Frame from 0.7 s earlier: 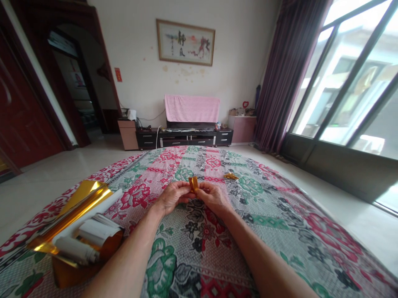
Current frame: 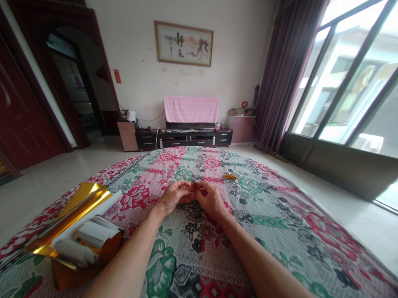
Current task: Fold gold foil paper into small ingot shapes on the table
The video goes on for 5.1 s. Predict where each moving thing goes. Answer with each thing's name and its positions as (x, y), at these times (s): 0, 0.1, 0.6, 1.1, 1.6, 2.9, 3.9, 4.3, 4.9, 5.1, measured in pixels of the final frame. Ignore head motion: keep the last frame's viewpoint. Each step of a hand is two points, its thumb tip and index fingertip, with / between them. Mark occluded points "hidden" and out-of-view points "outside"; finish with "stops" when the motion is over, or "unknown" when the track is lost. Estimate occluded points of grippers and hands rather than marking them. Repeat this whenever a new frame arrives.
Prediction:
small gold foil sheet with white backing: (193, 188) (196, 185) (193, 186) (190, 182) (193, 183) (189, 190) (193, 196) (195, 192) (197, 189) (200, 188)
left hand: (193, 189)/(190, 187) (193, 188)/(190, 186) (195, 191)/(193, 189) (192, 187)/(191, 184) (192, 188)/(191, 184) (190, 180)/(192, 185) (191, 181)/(192, 189) (195, 192)/(194, 191) (191, 197)/(194, 179) (190, 198)/(197, 188)
right hand: (197, 190)/(194, 190) (197, 190)/(194, 188) (197, 191)/(195, 186) (194, 191)/(194, 190) (200, 184)/(198, 187) (194, 191)/(196, 186) (197, 189)/(194, 189) (203, 183)/(201, 183) (208, 180)/(209, 176) (209, 180)/(210, 175)

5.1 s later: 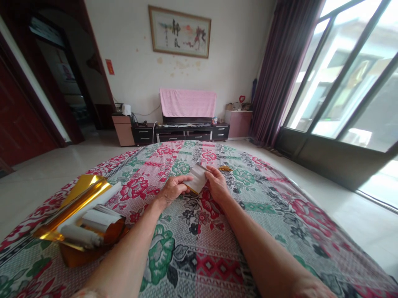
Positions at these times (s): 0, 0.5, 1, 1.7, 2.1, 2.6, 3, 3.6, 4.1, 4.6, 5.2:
small gold foil sheet with white backing: (197, 179) (196, 177) (193, 178) (190, 178) (192, 178) (192, 181) (191, 181) (189, 179) (189, 178) (188, 179) (190, 182)
left hand: (187, 188)/(194, 179) (190, 181)/(193, 180) (188, 180)/(189, 175) (190, 179)/(190, 177) (190, 179)/(187, 173) (191, 178)/(189, 177) (190, 176)/(190, 177) (187, 174)/(187, 175) (186, 172)/(187, 173) (186, 172)/(186, 174) (188, 175)/(188, 179)
right hand: (205, 171)/(207, 167) (202, 173)/(203, 166) (198, 174)/(195, 174) (192, 182)/(191, 174) (196, 182)/(194, 171) (195, 177)/(192, 176) (195, 177)/(193, 178) (192, 180)/(189, 179) (192, 181)/(189, 179) (194, 177)/(190, 179) (195, 177)/(195, 170)

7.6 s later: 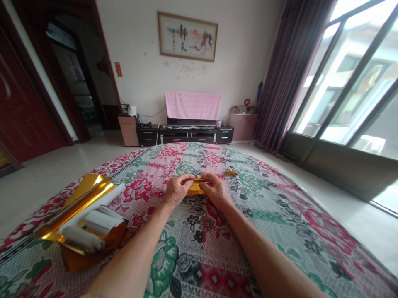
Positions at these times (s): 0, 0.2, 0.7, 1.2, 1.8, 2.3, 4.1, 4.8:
right hand: (200, 183)/(201, 177) (200, 184)/(202, 177) (201, 183)/(202, 177) (201, 183)/(202, 177) (200, 183)/(197, 182) (200, 182)/(200, 185) unknown

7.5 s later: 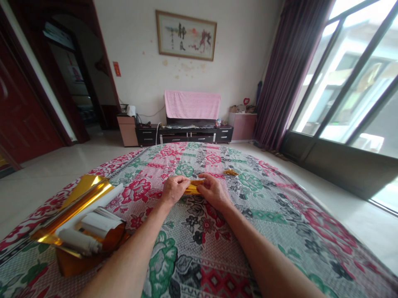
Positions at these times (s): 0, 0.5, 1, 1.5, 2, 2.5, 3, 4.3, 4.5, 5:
left hand: (189, 181)/(191, 183) (189, 184)/(191, 187) (188, 183)/(189, 186) (187, 187)/(189, 189) (187, 187)/(188, 189) (186, 186)/(186, 189) (187, 185)/(186, 189) (188, 193)/(187, 190) (189, 196)/(188, 190) (183, 197)/(188, 190)
right hand: (199, 187)/(197, 178) (201, 185)/(198, 181) (201, 184)/(199, 180) (201, 188)/(197, 188) (200, 189)/(196, 193) (201, 189)/(197, 193) (200, 189)/(196, 192) (200, 194)/(196, 192) stops

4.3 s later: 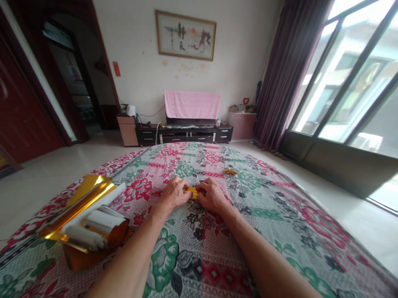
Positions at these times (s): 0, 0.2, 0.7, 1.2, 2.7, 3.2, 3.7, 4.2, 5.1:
right hand: (200, 192)/(196, 191) (200, 193)/(196, 191) (203, 194)/(197, 191) (193, 195)/(197, 191) (203, 195)/(197, 189) (205, 192)/(197, 190) (202, 186)/(199, 187) stops

